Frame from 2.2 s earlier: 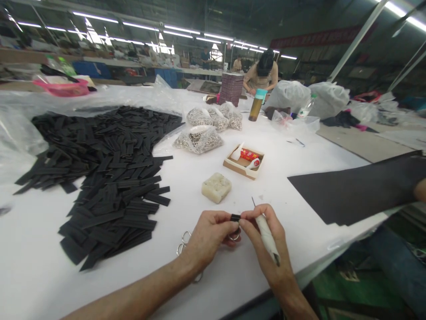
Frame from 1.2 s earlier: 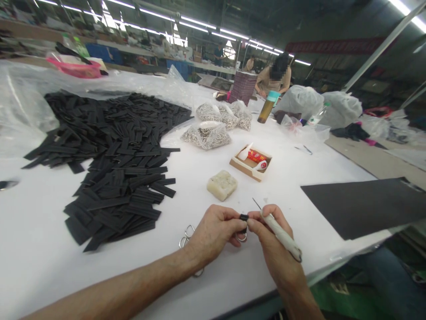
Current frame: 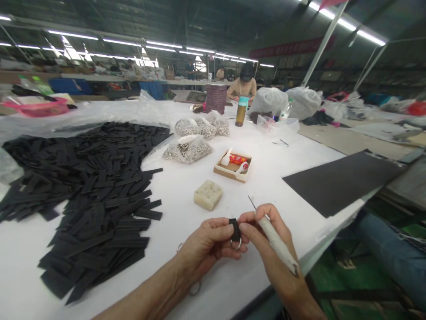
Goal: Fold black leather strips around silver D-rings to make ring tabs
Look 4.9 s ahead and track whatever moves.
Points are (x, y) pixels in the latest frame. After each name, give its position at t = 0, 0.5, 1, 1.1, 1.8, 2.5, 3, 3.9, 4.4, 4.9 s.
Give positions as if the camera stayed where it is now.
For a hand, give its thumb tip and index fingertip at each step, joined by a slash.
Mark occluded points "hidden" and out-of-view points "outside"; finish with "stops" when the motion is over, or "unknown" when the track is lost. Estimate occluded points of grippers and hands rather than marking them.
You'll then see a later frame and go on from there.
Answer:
black leather tab with silver D-ring: (235, 232) (238, 237) (235, 232) (235, 232) (198, 205) (195, 203) (204, 204) (230, 227) (229, 221) (227, 221)
awl with white wrapped handle: (274, 238) (275, 237) (271, 239) (269, 238) (239, 180) (222, 182) (238, 179) (280, 211) stops
left hand: (239, 227)/(243, 231) (242, 234)/(246, 240) (238, 231)/(244, 241) (237, 230)/(243, 240) (202, 202)/(204, 208) (200, 199)/(201, 205) (210, 200)/(211, 208) (237, 225)/(240, 234) (233, 222)/(238, 227) (233, 225)/(237, 227)
right hand: (244, 223)/(255, 222) (246, 227)/(255, 223) (242, 225)/(251, 224) (241, 225)/(250, 225) (220, 175)/(222, 186) (209, 183)/(216, 191) (223, 177)/(230, 187) (265, 199)/(272, 215) stops

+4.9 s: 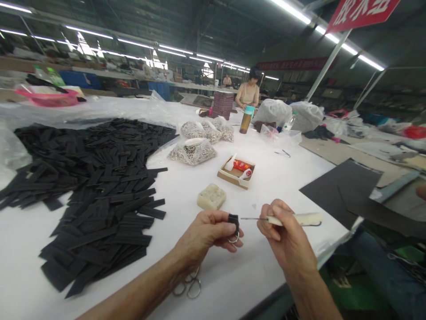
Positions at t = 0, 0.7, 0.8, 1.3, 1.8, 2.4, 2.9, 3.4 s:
awl with white wrapped handle: (286, 220) (298, 230) (298, 229) (295, 229) (290, 221) (268, 197) (247, 183) (336, 190)
left hand: (240, 229)/(242, 232) (241, 225)/(240, 225) (240, 224)/(239, 225) (240, 226)/(241, 226) (241, 230)/(244, 235) (242, 232)/(241, 239) (237, 233)/(237, 241) (233, 228)/(233, 234)
right hand: (272, 206)/(277, 222) (270, 212)/(275, 229) (269, 212)/(274, 229) (268, 212)/(273, 229) (265, 208)/(272, 225) (250, 193)/(258, 208) (229, 189)/(239, 199) (311, 168)/(307, 179)

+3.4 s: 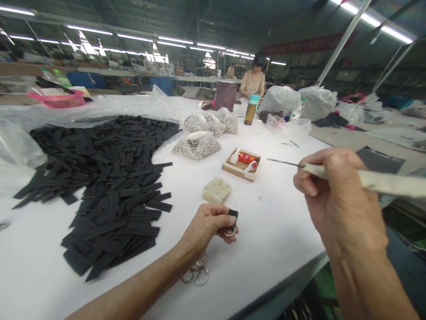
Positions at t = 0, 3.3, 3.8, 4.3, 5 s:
awl with white wrapped handle: (353, 179) hidden hidden (284, 240) (277, 233)
pile of black leather strips: (113, 220) (112, 227) (101, 247) (119, 234) (111, 235)
left hand: (238, 220)/(238, 226) (160, 249)/(158, 212) (149, 252)/(150, 229) (166, 176)/(166, 172) (159, 205)/(159, 200)

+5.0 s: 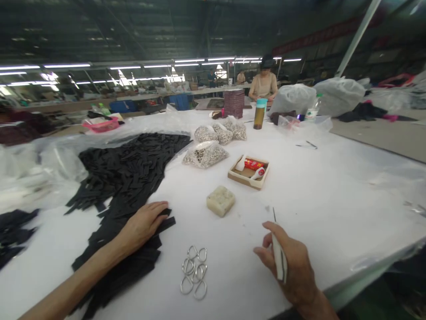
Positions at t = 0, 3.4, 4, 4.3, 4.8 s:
awl with white wrapped handle: (278, 252) (287, 165) (247, 169) (256, 174) (266, 170)
small white glue bottle: (240, 164) (240, 181) (220, 187) (224, 190) (213, 186)
small white glue bottle cap: hidden hidden (228, 176) (234, 181) (245, 176)
pile of black leather strips: (125, 242) hidden (116, 245) stops
left hand: (166, 215)/(169, 210) (251, 183)/(246, 186) (225, 192)/(229, 193) (226, 195)/(231, 197) (219, 188)/(221, 189)
right hand: (256, 247)/(262, 227) (266, 160)/(271, 163) (230, 171)/(238, 168) (237, 175)/(246, 171) (249, 169)/(257, 167)

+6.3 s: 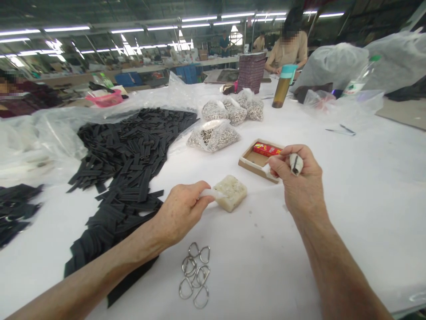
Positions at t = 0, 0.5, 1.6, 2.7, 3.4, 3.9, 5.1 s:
awl with white wrapped handle: (295, 163) (294, 163) (288, 164) (236, 183) (243, 172) (248, 174) (244, 179)
small white glue bottle: (208, 194) (211, 197) (213, 197) (205, 193) (214, 186) (219, 182) (219, 183)
small white glue bottle cap: (267, 168) (266, 169) (263, 170) (216, 185) hidden hidden hidden
left hand: (213, 196)/(210, 200) (215, 199)/(210, 203) (214, 197)/(213, 200) (208, 197)/(211, 201) (219, 189)/(222, 193) (226, 185)/(229, 183) (225, 186)/(228, 189)
right hand: (271, 159)/(282, 155) (271, 160)/(280, 156) (267, 162)/(276, 156) (217, 191)/(214, 182) (221, 184)/(223, 176) (226, 182)/(229, 177) (227, 187)/(228, 186)

